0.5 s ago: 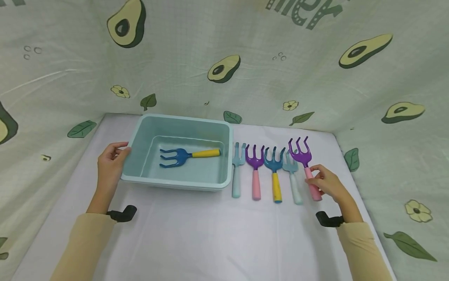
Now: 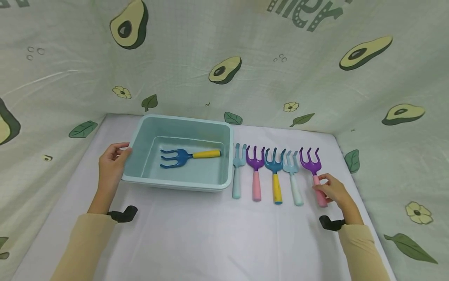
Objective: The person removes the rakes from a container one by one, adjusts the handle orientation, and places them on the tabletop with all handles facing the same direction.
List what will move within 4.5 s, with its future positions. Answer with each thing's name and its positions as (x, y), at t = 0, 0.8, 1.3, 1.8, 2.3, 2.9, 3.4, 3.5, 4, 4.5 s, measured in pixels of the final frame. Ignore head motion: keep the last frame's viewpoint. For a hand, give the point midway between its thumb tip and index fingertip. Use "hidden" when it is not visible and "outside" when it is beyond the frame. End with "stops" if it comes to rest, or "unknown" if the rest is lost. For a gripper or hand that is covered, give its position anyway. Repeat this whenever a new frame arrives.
right hand: (320, 185) (317, 189) (317, 187) (317, 188) (318, 188) (319, 186) (319, 180) (319, 178) (310, 166) (296, 158)

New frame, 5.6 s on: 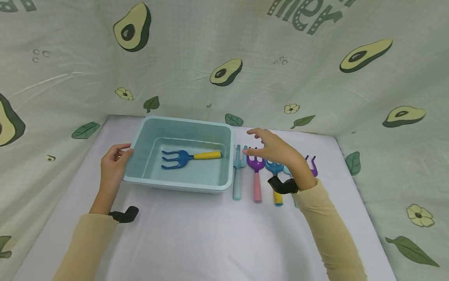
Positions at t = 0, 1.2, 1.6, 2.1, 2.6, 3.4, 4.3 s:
right hand: (247, 142) (203, 145) (194, 149) (189, 152) (192, 158) (197, 157) (191, 165)

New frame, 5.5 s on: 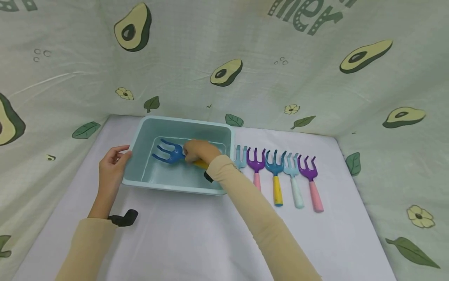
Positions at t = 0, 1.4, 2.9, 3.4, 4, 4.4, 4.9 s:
blue rake with yellow handle: (187, 157) (212, 148) (298, 170) (327, 183) (337, 189) (334, 188) (333, 187)
right hand: (188, 161) (217, 154) (302, 176) (332, 189) (344, 195) (341, 193) (339, 192)

